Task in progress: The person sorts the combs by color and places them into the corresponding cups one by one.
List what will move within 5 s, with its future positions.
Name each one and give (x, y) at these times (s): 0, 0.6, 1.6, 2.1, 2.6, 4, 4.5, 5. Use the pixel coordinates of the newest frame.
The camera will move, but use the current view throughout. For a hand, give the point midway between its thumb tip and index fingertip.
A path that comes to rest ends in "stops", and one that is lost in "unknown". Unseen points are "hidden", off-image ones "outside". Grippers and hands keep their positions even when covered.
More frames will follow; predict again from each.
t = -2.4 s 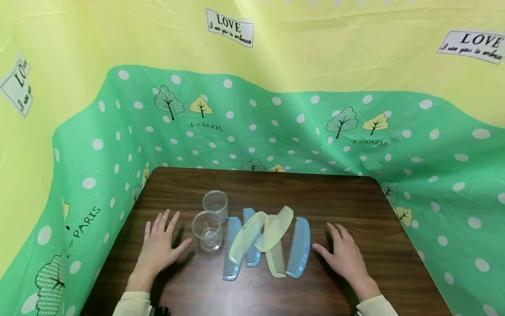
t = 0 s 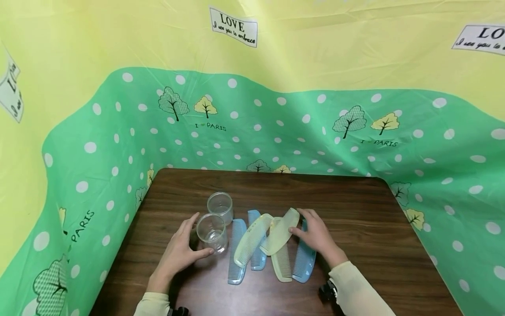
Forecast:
pale yellow comb: (281, 232) (281, 231) (280, 233) (280, 234) (279, 233) (282, 228) (282, 225) (276, 219)
right hand: (302, 219) (298, 214) (295, 214) (296, 215) (301, 218) (310, 217) (309, 211) (303, 203)

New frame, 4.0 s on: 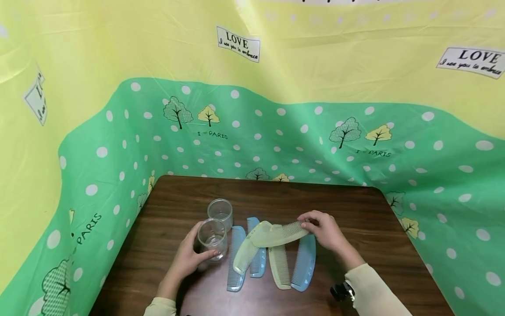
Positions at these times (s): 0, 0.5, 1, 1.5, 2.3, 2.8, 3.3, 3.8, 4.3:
pale yellow comb: (281, 234) (281, 231) (276, 224) (263, 217) (244, 215) (235, 217) (227, 220) (221, 224) (219, 229)
right hand: (308, 224) (307, 217) (302, 209) (290, 202) (270, 198) (255, 198) (243, 199) (233, 204) (227, 210)

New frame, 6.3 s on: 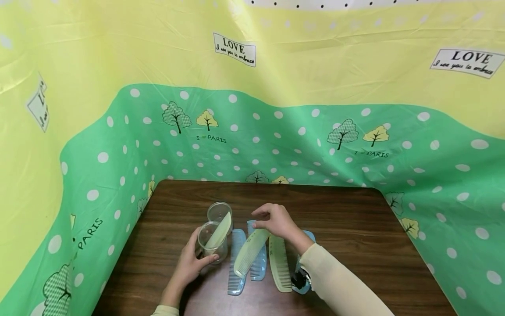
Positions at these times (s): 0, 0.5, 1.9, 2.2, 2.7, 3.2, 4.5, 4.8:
pale yellow comb: (251, 250) (251, 250) (252, 249) (253, 249) (251, 246) (251, 243) (250, 240) (252, 237)
right hand: (259, 221) (266, 225) (269, 229) (270, 230) (270, 229) (271, 225) (270, 223) (272, 221)

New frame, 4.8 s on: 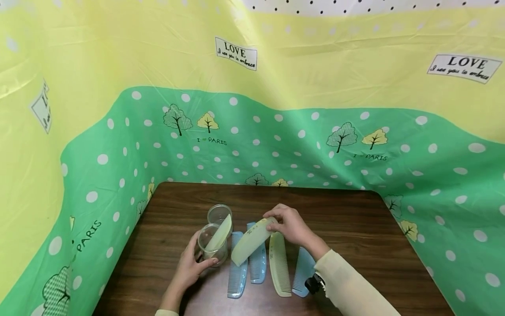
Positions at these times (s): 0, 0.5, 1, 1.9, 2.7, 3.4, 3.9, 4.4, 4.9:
pale yellow comb: (252, 240) (255, 229) (257, 218) (262, 200) (248, 203) (234, 211) (228, 220) (222, 227) (220, 230)
right hand: (272, 223) (276, 215) (281, 205) (289, 188) (273, 190) (257, 197) (248, 203) (239, 209) (234, 213)

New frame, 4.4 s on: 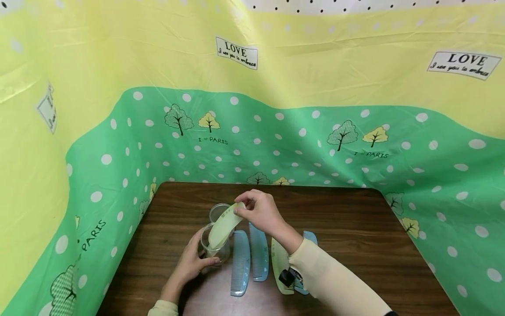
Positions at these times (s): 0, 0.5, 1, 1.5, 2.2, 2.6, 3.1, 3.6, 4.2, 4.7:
right hand: (241, 207) (236, 211) (233, 215) (229, 219) (238, 217) (251, 220) (262, 222) (274, 224) (277, 230) (278, 238)

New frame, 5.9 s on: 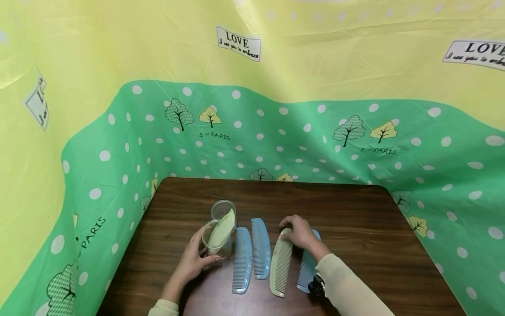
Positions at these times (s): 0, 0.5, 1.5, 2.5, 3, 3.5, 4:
pale yellow comb: (281, 262) (282, 261) (282, 261) (282, 259) (283, 254) (284, 246) (280, 234)
right hand: (288, 233) (291, 229) (295, 232) (297, 229) (299, 224) (299, 219) (302, 213)

